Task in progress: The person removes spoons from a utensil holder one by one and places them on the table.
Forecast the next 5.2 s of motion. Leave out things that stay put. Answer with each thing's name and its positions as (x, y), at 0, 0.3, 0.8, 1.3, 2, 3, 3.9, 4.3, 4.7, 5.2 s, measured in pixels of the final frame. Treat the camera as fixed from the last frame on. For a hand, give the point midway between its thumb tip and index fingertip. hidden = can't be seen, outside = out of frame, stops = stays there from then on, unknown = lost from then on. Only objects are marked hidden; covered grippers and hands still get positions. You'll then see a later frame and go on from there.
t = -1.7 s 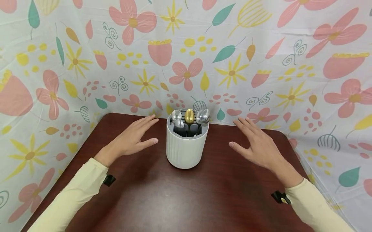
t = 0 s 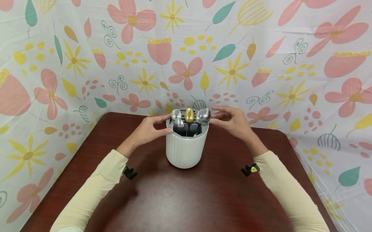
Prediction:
white-handled spoon: (201, 122) (201, 122) (201, 122) (201, 122) (201, 122) (201, 109) (219, 107) (223, 118) (222, 129) (219, 142)
right hand: (217, 115) (216, 117) (215, 117) (215, 116) (214, 113) (217, 91) (234, 87) (236, 99) (235, 111) (232, 125)

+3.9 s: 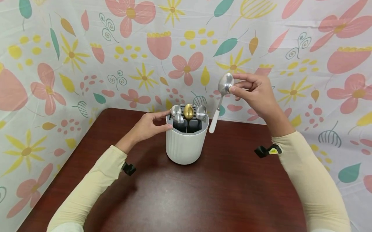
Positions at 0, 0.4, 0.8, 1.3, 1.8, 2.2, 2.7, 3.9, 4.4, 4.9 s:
white-handled spoon: (220, 103) (224, 114) (223, 126) (220, 139) (216, 147) (215, 149) (214, 151) (211, 152) stops
right hand: (235, 83) (237, 95) (236, 108) (233, 121) (227, 130) (225, 132) (225, 134) (220, 135) stops

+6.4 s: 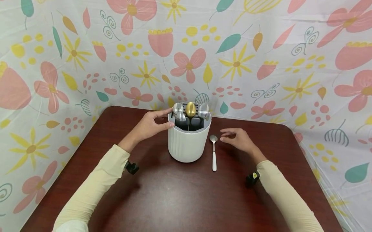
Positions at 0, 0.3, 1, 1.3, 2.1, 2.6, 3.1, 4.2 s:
right hand: (226, 135) (229, 129) (226, 114) (219, 112) (211, 111) (211, 111) (211, 110) (215, 95)

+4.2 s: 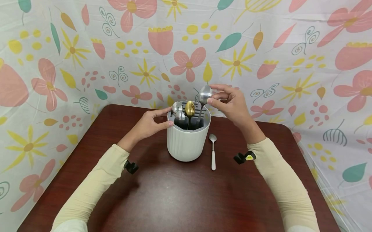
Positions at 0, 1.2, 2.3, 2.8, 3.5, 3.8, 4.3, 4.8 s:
all-steel silver spoon: (201, 110) (232, 105) (229, 138) (226, 145) (226, 149) stops
right hand: (215, 94) (248, 88) (241, 121) (236, 129) (235, 133) (235, 134) stops

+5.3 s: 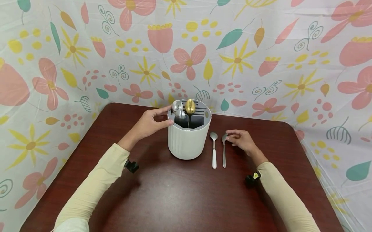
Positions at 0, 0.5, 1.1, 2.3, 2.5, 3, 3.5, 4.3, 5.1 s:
right hand: (232, 135) (233, 138) (238, 132) (207, 107) (204, 107) (200, 106) (197, 107) (199, 109) (206, 100)

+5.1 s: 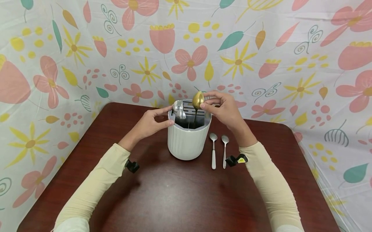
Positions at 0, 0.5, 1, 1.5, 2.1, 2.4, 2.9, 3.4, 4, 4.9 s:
ornate gold spoon: (196, 111) (200, 103) (208, 94) (222, 93) (240, 102) (244, 110) (242, 128) (241, 140) (240, 148) (238, 149)
right hand: (207, 101) (214, 89) (224, 78) (237, 74) (255, 84) (258, 93) (256, 110) (253, 123) (252, 131) (248, 134)

